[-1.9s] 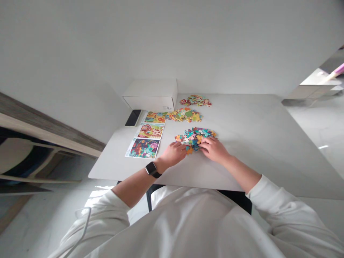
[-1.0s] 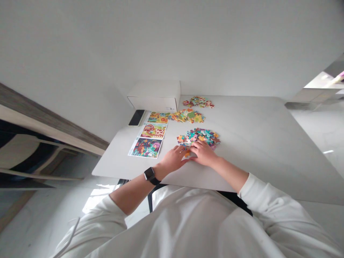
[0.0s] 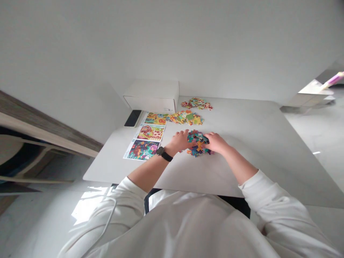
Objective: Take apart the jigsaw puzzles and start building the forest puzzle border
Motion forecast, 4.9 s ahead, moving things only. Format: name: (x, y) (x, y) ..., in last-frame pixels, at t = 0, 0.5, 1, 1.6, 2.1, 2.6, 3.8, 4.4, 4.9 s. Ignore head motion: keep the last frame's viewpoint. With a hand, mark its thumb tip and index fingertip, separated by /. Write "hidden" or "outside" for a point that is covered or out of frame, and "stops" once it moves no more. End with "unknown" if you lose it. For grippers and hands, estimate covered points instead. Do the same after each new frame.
pile of dark teal puzzle pieces: (198, 143) (199, 146) (203, 148) (193, 145) (200, 147) (203, 149) (208, 152) (212, 149) (224, 134)
left hand: (194, 144)/(188, 132) (193, 148)/(193, 140) (198, 152)/(199, 142) (180, 136)/(176, 135) (188, 144)/(187, 136) (191, 164)/(190, 143) (199, 173)/(202, 148) (209, 162)/(212, 141) (222, 141)/(225, 126)
right hand: (202, 146)/(203, 137) (206, 147)/(207, 139) (212, 147)/(211, 139) (202, 151)/(203, 143) (204, 138)/(206, 134) (224, 158)/(219, 148) (203, 143)/(202, 133) (210, 169)/(212, 146) (224, 143)/(226, 130)

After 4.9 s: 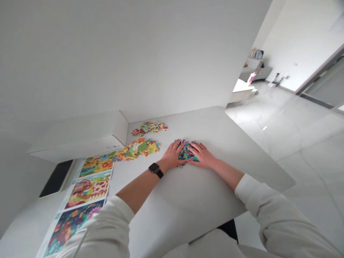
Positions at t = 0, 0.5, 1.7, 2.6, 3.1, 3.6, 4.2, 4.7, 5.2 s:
pile of dark teal puzzle pieces: (187, 152) (181, 138) (176, 138) (175, 142) stops
left hand: (187, 161)/(185, 144) (181, 144)/(180, 132) (144, 149)/(139, 140) (160, 144)/(156, 141) (140, 151)/(129, 146) (178, 168)/(169, 155) outside/(251, 227) (152, 167)/(149, 175) (154, 170)/(152, 177)
right hand: (189, 163)/(187, 148) (182, 145)/(180, 133) (187, 138)/(185, 128) (185, 149)/(184, 140) (180, 152)/(179, 143) (178, 128)/(179, 121) (178, 136)/(175, 129) (157, 170)/(159, 173) (158, 175)/(161, 178)

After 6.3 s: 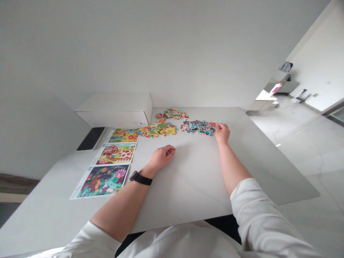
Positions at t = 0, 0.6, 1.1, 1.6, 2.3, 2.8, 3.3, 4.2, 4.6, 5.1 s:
teal and maroon puzzle piece: hidden hidden hidden hidden hidden hidden (196, 129) (178, 150) (176, 155) (177, 174)
left hand: (173, 153)/(174, 152) (174, 153)/(175, 152) (174, 153)/(175, 152) (174, 153)/(175, 152) (173, 152)/(174, 152) (173, 152)/(175, 153) (174, 151)/(175, 150) (176, 149)/(174, 153) (173, 155)/(172, 152) (173, 174)/(174, 170)
right hand: (217, 124)/(215, 125) (218, 129)/(216, 128) (209, 135)/(213, 132) (212, 131)/(211, 129) (198, 127)/(199, 123) (197, 127)/(197, 123) (192, 131)/(195, 130) (182, 149)/(181, 148) (180, 154)/(179, 148) (178, 174)/(181, 170)

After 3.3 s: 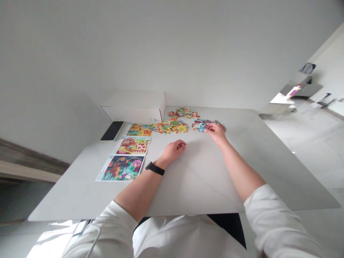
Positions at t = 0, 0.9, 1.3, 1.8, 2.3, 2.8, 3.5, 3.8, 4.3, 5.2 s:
teal and maroon puzzle piece: (207, 128) (189, 146) (188, 151) (187, 169) stops
teal patterned puzzle piece: hidden hidden hidden hidden hidden hidden hidden hidden (201, 119) (190, 145)
left hand: (185, 147)/(185, 146) (187, 145)/(185, 149) (185, 150)/(183, 148) (183, 168)/(184, 165) (184, 171)/(182, 165) (183, 170)/(182, 165) (183, 150)/(179, 154) (181, 147)/(178, 151) (182, 149)/(179, 151) (187, 150)/(184, 150)
right hand: (203, 130)/(206, 129) (193, 146)/(192, 145) (191, 151)/(190, 145) (188, 169)/(191, 165) (189, 168)/(189, 166) (187, 160)/(191, 159) (207, 125)/(206, 125) (206, 120)/(206, 120) (200, 119)/(203, 119) (194, 146)/(197, 146)

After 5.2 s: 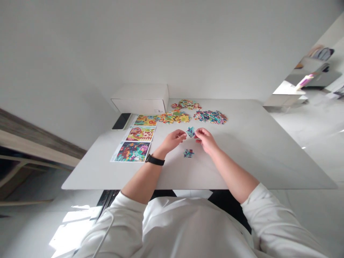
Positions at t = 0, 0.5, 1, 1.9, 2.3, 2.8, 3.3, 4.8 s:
teal patterned puzzle piece: (191, 132) (186, 136) (184, 139) (180, 144) (180, 151) (181, 153) (182, 153) (178, 152)
left hand: (187, 136)/(185, 137) (183, 137)/(179, 136) (183, 137)/(180, 138) (181, 145)/(181, 138) (180, 151)/(182, 147) (180, 152)/(181, 148) (180, 152)/(182, 150) (180, 142)/(181, 143)
right hand: (194, 132)/(197, 133) (188, 137)/(192, 138) (188, 140)/(188, 138) (188, 144)/(186, 142) (188, 152)/(186, 148) (189, 153)/(186, 148) (189, 153)/(186, 149) (186, 151)/(187, 149)

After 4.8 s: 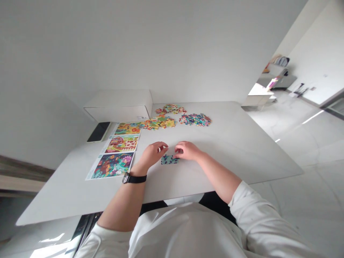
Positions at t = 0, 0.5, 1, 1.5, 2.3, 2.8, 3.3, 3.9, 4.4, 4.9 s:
dark blue puzzle piece: hidden hidden hidden hidden (200, 116) (191, 125) (183, 136) (177, 137) (178, 139) (189, 132)
left hand: (166, 149)/(167, 149) (163, 144)/(164, 144) (162, 141)/(163, 143) (161, 141)/(162, 142) (162, 141)/(163, 143) (160, 134)/(160, 134) (178, 139)/(175, 140) (174, 136)/(172, 140) (176, 138)/(173, 141) (176, 154)/(174, 151)
right hand: (173, 157)/(175, 154) (173, 152)/(175, 152) (203, 124)/(201, 123) (201, 119)/(203, 119) (199, 117)/(200, 116) (193, 127)/(196, 124) (185, 138)/(187, 136) (183, 140)/(184, 133) (183, 142)/(179, 139) (193, 136)/(189, 132)

